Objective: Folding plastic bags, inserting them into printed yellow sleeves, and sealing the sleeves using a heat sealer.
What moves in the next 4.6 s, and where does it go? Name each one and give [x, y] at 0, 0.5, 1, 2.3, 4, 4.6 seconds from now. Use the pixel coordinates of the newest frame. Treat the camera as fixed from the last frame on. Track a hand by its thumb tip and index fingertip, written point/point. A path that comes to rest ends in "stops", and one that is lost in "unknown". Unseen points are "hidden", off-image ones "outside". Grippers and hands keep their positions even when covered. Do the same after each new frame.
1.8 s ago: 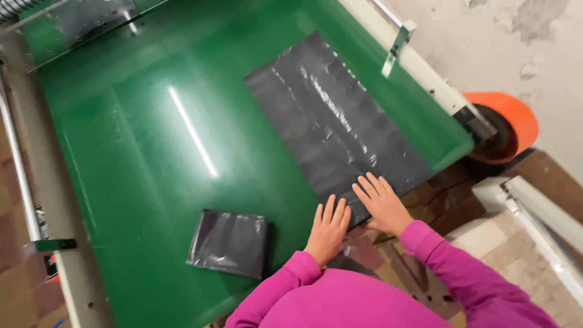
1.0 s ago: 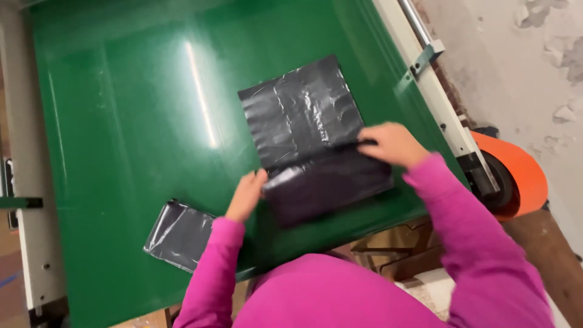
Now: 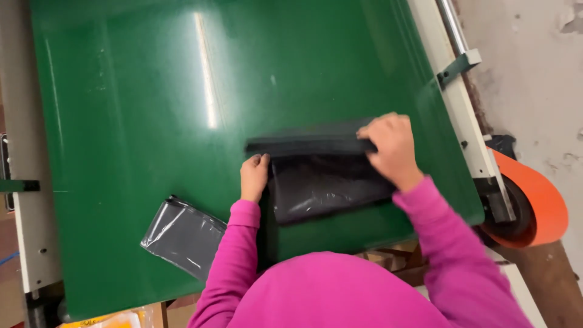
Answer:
black plastic bag: [323, 173] [333, 187] [336, 185] [336, 222] [337, 204] [331, 257]
yellow printed sleeve: hidden hidden hidden hidden [125, 285] [244, 185]
left hand: [261, 165]/[257, 157] [312, 175]/[299, 156] [323, 186]/[302, 157] [318, 201]/[309, 190] [138, 274]/[139, 270] [275, 217]/[270, 213]
right hand: [368, 144]/[362, 137] [368, 219]/[368, 204] [348, 172]/[369, 142] [347, 203]/[357, 171] [350, 210]/[346, 200] [352, 250]/[346, 236]

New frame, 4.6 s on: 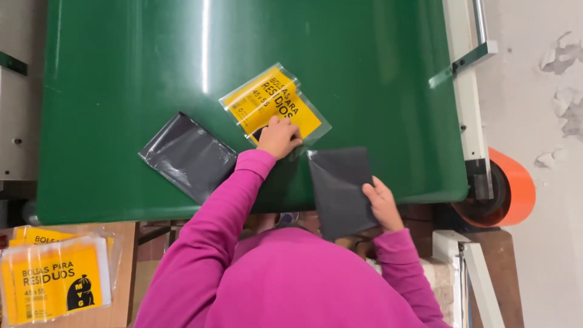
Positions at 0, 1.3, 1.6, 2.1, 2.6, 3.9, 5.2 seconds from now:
black plastic bag: [343, 191] [295, 194] hidden hidden hidden hidden hidden
black plastic bag: [189, 157] [189, 157] [189, 157] [194, 165] [215, 145] [265, 196] [219, 227]
yellow printed sleeve: [273, 108] [283, 147] [287, 120] [290, 135] stops
yellow printed sleeve: hidden hidden hidden hidden [32, 295] [193, 124] [198, 180]
left hand: [300, 143]/[295, 138] [261, 199]/[256, 194] [257, 153]/[252, 149] [180, 133]/[172, 126] [94, 285]/[83, 288] [215, 150]/[210, 146] [182, 230]/[179, 226]
right hand: [365, 185]/[360, 175] [324, 177]/[329, 184] [347, 122]/[344, 128] [212, 146]/[214, 121] [216, 140]/[225, 135] [279, 189]/[276, 177] [244, 204]/[247, 212]

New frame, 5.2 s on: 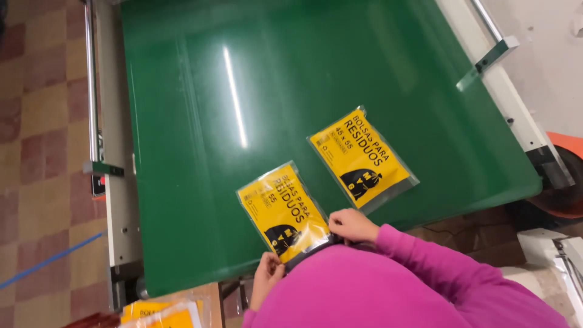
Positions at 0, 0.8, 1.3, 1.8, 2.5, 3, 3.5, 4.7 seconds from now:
yellow printed sleeve: [361, 157] hidden hidden hidden [487, 279] outside outside outside
yellow printed sleeve: [284, 211] [361, 151] [359, 145] [360, 145] [491, 276] outside outside outside
left hand: [280, 260]/[276, 257] [357, 160]/[350, 151] [391, 158]/[363, 125] [389, 151]/[370, 122] [458, 255]/[469, 250] outside outside outside
right hand: [330, 225]/[335, 232] [403, 161]/[404, 164] [400, 166]/[404, 168] [406, 160]/[408, 161] [562, 285]/[567, 272] outside outside outside

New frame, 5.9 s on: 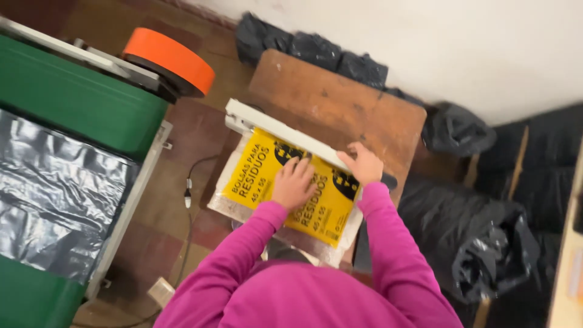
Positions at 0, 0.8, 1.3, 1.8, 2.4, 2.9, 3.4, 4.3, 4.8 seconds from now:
yellow printed sleeve: [328, 205] [328, 205] [328, 205] [327, 197] [338, 184] [341, 192] [341, 192] [310, 200] [303, 226]
yellow printed sleeve: [264, 171] [260, 183] [266, 173] [279, 158] [279, 158] [284, 159] [286, 169] [268, 185] [191, 241]
white heat sealer arm: [308, 144] [309, 160] [308, 147] [305, 140] [317, 128] [318, 133] [324, 141] [320, 164] [320, 164]
left hand: [315, 186]/[312, 166] [282, 189]/[256, 159] [279, 185]/[253, 155] [330, 222]/[331, 190] [333, 215]/[335, 179] [291, 171]/[279, 151] [283, 175]/[259, 146] [262, 173]/[242, 166] [187, 250]/[176, 242]
right hand: [339, 154]/[350, 147] [335, 173]/[343, 170] [337, 160]/[345, 157] [337, 155]/[345, 151] [350, 143]/[357, 143] [349, 146]/[355, 145] [353, 151]/[360, 151] [330, 195]/[332, 190] [310, 227]/[305, 210]

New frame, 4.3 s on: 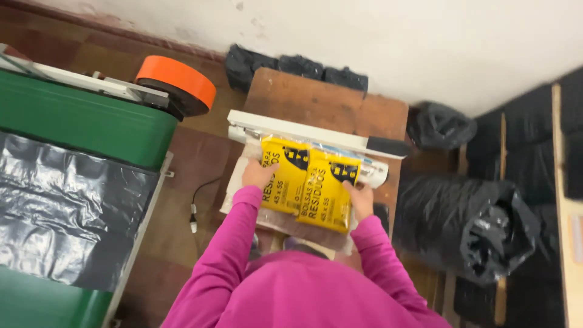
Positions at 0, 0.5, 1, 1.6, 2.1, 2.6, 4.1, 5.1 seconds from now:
yellow printed sleeve: [329, 190] [322, 210] [62, 316] outside outside outside outside hidden
yellow printed sleeve: [284, 176] [213, 218] outside outside outside hidden hidden hidden
left hand: [278, 166]/[259, 163] [211, 229]/[201, 223] outside outside outside outside outside outside
right hand: [346, 179]/[348, 175] [325, 203]/[319, 189] outside outside outside [102, 308]/[104, 289] outside outside

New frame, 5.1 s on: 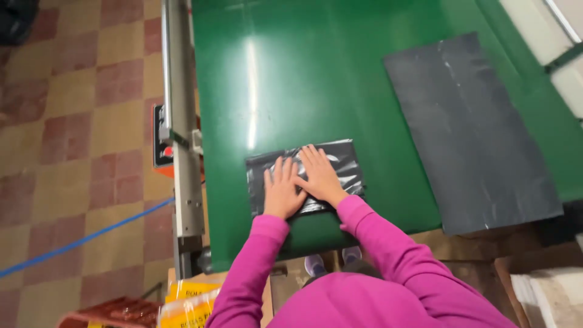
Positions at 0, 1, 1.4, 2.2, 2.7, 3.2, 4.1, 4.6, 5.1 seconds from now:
black plastic bag: [305, 178] [340, 189] stops
black plastic bag: [471, 135] [471, 135] [448, 150] [439, 131] [434, 141] [450, 159] [452, 161] [466, 170] [493, 166]
left hand: [306, 187]/[294, 163] [317, 179]/[304, 180] [437, 242]/[464, 221] [422, 132]/[413, 135] [416, 133]/[407, 140] [409, 150]/[403, 143] [480, 179]/[461, 145] [495, 169]/[479, 183] [501, 141]/[488, 130]
right hand: [292, 179]/[298, 149] [375, 219]/[371, 219] [451, 245]/[450, 233] [516, 159]/[522, 151] [471, 77]/[478, 52] [546, 139]/[542, 126] [479, 156]/[497, 127] [483, 208]/[481, 192] [557, 167]/[580, 150]

